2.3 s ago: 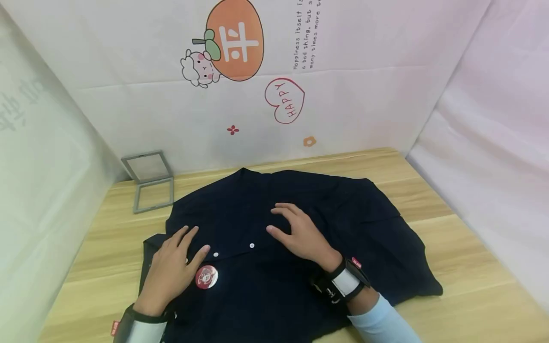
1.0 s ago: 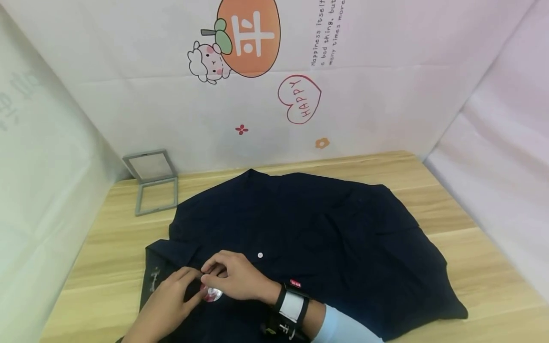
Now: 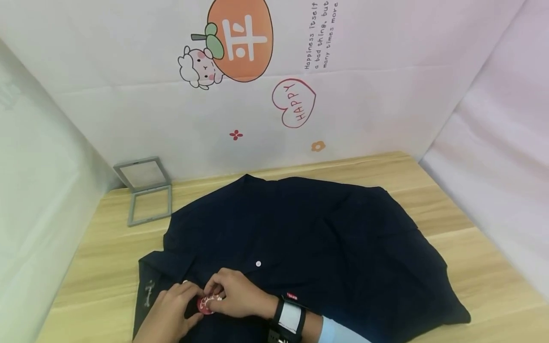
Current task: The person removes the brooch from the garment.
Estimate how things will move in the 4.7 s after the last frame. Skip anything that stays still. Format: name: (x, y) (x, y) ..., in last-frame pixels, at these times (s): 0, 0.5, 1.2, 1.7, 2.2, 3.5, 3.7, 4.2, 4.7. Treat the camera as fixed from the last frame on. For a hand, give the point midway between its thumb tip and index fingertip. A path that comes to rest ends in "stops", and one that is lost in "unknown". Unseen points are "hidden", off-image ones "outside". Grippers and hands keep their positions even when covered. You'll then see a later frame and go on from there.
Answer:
round red brooch: (208, 304) (209, 299) (207, 299) (205, 298) (206, 297) (201, 295) (201, 295) (201, 295) hidden
left hand: (211, 308) (210, 305) (206, 299) stops

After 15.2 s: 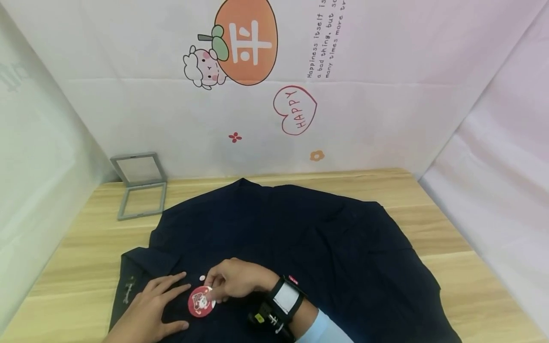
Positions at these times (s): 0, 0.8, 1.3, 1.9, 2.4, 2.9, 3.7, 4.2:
round red brooch: (202, 301) (227, 278) (238, 264) (250, 244) (252, 243) (253, 240) (252, 233) (248, 227)
left hand: (197, 308) (203, 301) (217, 247) (241, 252) (247, 249) (251, 248) (248, 237) (244, 232)
right hand: (212, 296) (236, 274) (247, 260) (259, 239) (261, 237) (260, 230) (261, 223) (260, 219)

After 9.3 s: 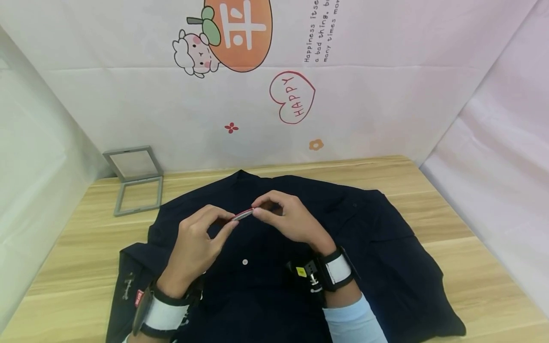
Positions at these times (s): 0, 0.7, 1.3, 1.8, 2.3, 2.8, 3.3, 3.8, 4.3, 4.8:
left hand: (241, 222) (245, 229) (245, 231) (248, 231) (249, 230) (240, 218) (237, 213) (238, 212) (239, 212) (242, 216)

